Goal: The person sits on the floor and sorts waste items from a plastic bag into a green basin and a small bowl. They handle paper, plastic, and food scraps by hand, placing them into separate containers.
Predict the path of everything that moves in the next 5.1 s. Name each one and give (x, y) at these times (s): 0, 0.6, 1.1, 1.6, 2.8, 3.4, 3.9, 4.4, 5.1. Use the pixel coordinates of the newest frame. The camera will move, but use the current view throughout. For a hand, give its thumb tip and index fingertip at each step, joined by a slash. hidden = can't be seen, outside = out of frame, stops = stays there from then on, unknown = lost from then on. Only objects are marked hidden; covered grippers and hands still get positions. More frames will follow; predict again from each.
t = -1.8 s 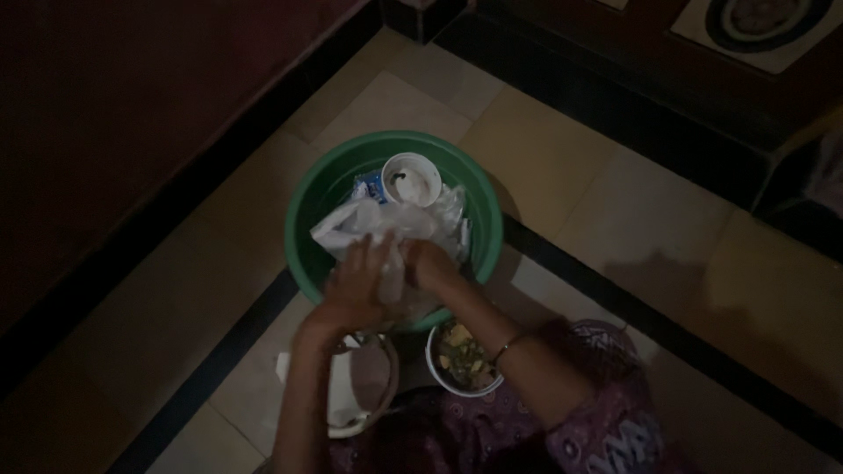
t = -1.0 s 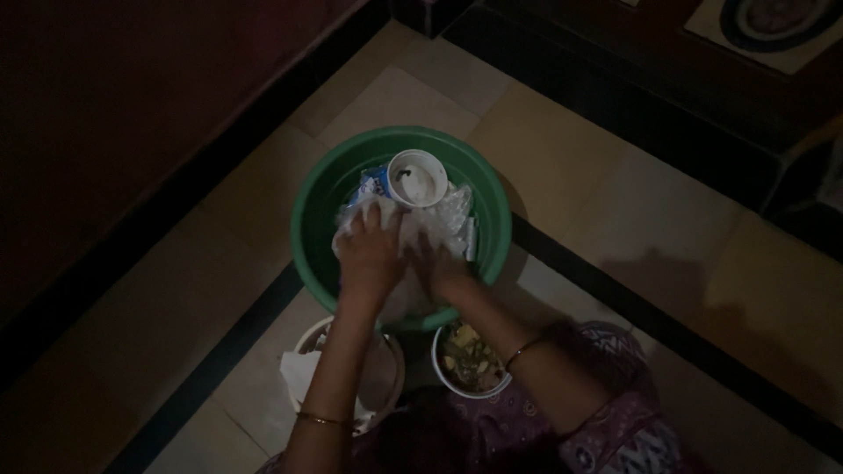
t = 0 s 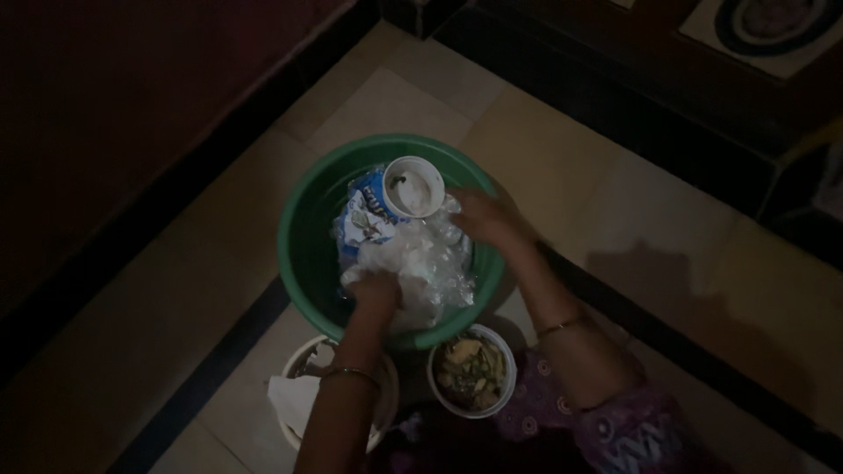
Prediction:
crumpled translucent plastic bag: (411, 267) (412, 272) (394, 279) stops
small white plastic cup: (414, 187) (457, 243) (440, 241) (452, 243) stops
large torn white cardboard piece: (298, 399) (298, 399) (298, 399) (298, 399) (309, 453) (322, 456) outside (319, 422) (334, 413)
left hand: (403, 308)/(390, 279) (405, 305)/(393, 279) (356, 292)/(353, 256) (247, 460)/(230, 423) (306, 401)/(298, 374) (322, 401)/(293, 372) (269, 428)/(257, 390) (299, 379)/(304, 354) (361, 425)/(310, 394)
right hand: (455, 218)/(445, 196) (442, 264)/(441, 248) (450, 267)/(430, 236) (438, 320)/(433, 276) (329, 428)/(318, 386) (350, 425)/(337, 387) (355, 428)/(340, 378) (369, 420)/(363, 398) (386, 441)/(388, 426)

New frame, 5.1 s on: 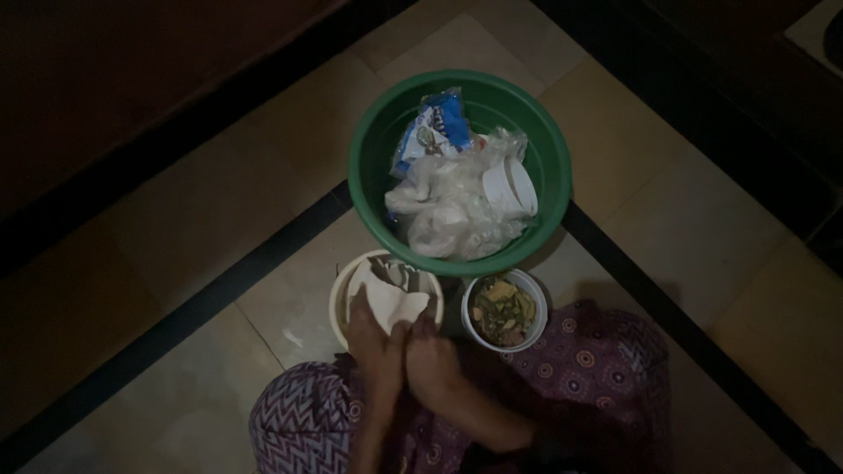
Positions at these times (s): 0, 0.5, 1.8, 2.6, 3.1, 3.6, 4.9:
large torn white cardboard piece: (387, 299) (381, 292) (382, 295) (385, 292) (384, 292) (378, 291) (368, 282)
left hand: (402, 323)/(361, 285) (402, 323)/(386, 281) (401, 336)/(383, 272) (401, 341)/(387, 271) (400, 337)/(385, 273) (430, 329)/(413, 287) (398, 322)/(379, 273)
right hand: (411, 351)/(414, 340) (427, 337)/(423, 329) (517, 308)/(523, 277) (497, 312)/(486, 296) (488, 307)/(482, 289) (488, 323)/(470, 305) (399, 307)/(398, 299)

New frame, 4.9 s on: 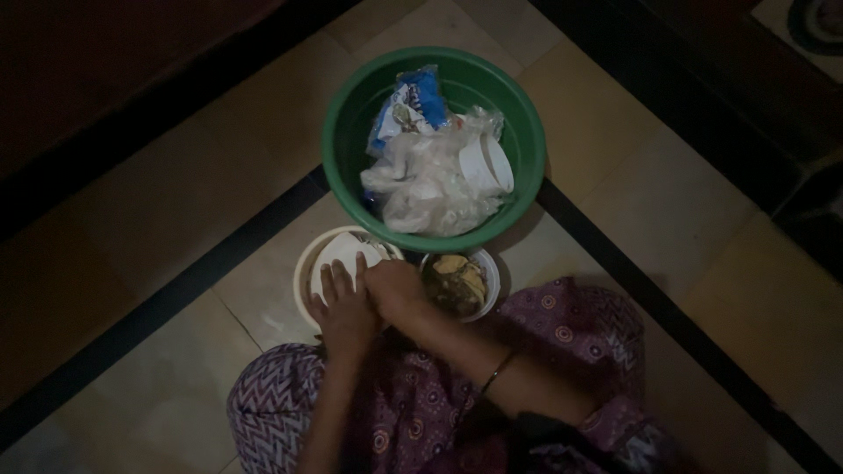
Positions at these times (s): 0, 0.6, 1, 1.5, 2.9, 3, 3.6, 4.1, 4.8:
large torn white cardboard piece: (348, 265) (349, 264) (351, 265) (352, 266) (343, 284) (343, 284) (343, 284) (343, 284) (353, 262)
left hand: (378, 302)/(358, 254) (385, 294)/(361, 248) (389, 292)/(364, 247) (384, 278)/(362, 239) (419, 269)/(417, 236) (424, 272)/(420, 238) (434, 272)/(421, 229) (427, 270)/(412, 229) (311, 281)/(308, 264)
right hand: (379, 287)/(378, 280) (441, 288)/(435, 284) (438, 287)/(437, 282) (478, 220)/(484, 178) (481, 237)/(476, 221) (475, 237)/(467, 225) (482, 244)/(469, 238) (476, 253)/(468, 240) (357, 328)/(329, 287)

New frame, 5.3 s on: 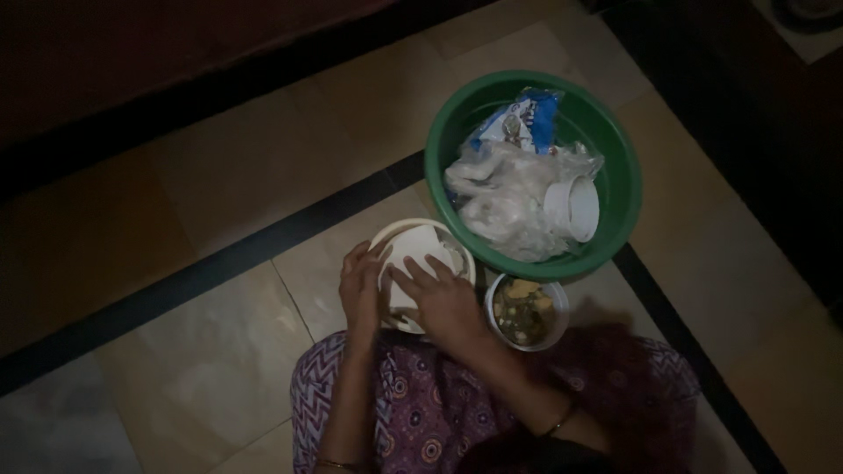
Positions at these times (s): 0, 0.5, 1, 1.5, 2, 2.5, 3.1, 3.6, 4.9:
large torn white cardboard piece: (416, 261) (409, 243) (349, 235) (380, 239) (355, 234) (411, 254) (415, 272) (413, 266) (414, 273)
smaller torn beige cardboard piece: hidden hidden hidden hidden (407, 270) (536, 260) (455, 279) (439, 281) (436, 287)
left hand: (371, 259)/(380, 244) (373, 273)/(366, 253) (337, 269)/(335, 259) (364, 273)/(355, 248) (342, 271)/(338, 260) (390, 286)/(381, 261) (398, 312)/(395, 283) (395, 315)/(395, 263) (401, 301)/(383, 242)
right hand: (402, 314)/(395, 269) (425, 268)/(433, 209) (442, 299)/(401, 274) (439, 272)/(415, 255) (441, 280)/(415, 265) (547, 281)/(545, 269) (452, 290)/(429, 266) (431, 296)/(413, 267) (439, 257)/(421, 230)

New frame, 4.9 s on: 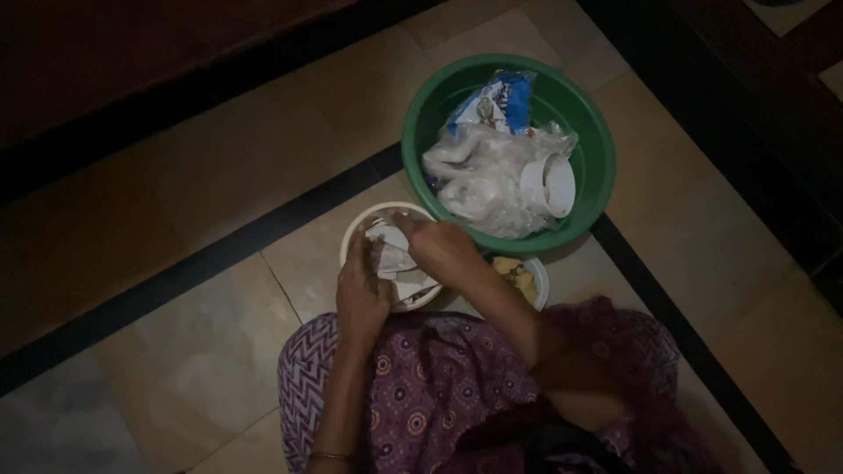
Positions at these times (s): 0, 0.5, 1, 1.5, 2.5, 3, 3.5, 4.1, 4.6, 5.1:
large torn white cardboard piece: (395, 257) (394, 266) (408, 277) (407, 273) (399, 269) (404, 263) (396, 269) stops
smaller torn beige cardboard piece: (416, 269) (438, 258) (431, 263) (422, 261) (420, 267) hidden hidden hidden hidden (410, 249)
left hand: (381, 284)/(359, 227) (354, 275)/(349, 243) (402, 272)/(405, 246) (402, 274)/(401, 247) (410, 297)/(409, 239) (409, 292)/(408, 235) (388, 292)/(401, 238) (381, 306)/(399, 239) (397, 278)/(400, 227) (386, 270)/(403, 232)
right hand: (417, 239)/(398, 213) (424, 294)/(396, 269) (451, 284)/(453, 259) (448, 284)/(433, 267) (430, 274)/(424, 263) (394, 318)/(410, 273) (401, 296)/(411, 266) (410, 304)/(411, 268) (411, 293)/(406, 261) (510, 298)/(503, 279)

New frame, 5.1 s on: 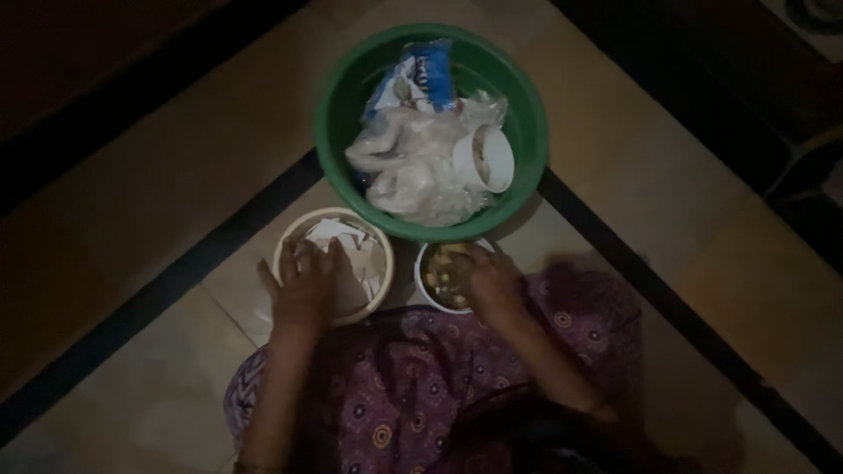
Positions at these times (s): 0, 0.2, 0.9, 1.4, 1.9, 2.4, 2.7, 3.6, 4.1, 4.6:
crumpled translucent plastic bag: (418, 166) (418, 166) (418, 166) (418, 166) (433, 172) (440, 190) (438, 182) (463, 170) (443, 181) (438, 180)
small white plastic cup: (483, 158) (483, 158) (483, 158) (483, 158) (483, 158) (483, 158) (489, 150) (420, 120) stops
blue and white snack wrapper: (414, 82) (414, 82) (414, 82) (414, 82) (390, 115) (389, 116) (394, 119) (375, 104) stops
left hand: (323, 282)/(333, 238) (331, 292)/(343, 240) (433, 298)/(439, 273) (431, 205)/(406, 161) (439, 199)/(415, 144) (423, 183)/(398, 127) (425, 190)/(401, 131) (412, 136)/(408, 100) (414, 150)/(416, 131) (416, 149)/(417, 123)
right hand: (458, 284)/(449, 266) (455, 293)/(445, 257) (457, 301)/(440, 268) (465, 105)/(483, 67) (402, 155)/(390, 133) (413, 134)/(400, 120) (496, 139)/(502, 103) (407, 164)/(411, 130) (473, 130)/(481, 111) (436, 222)/(450, 207)

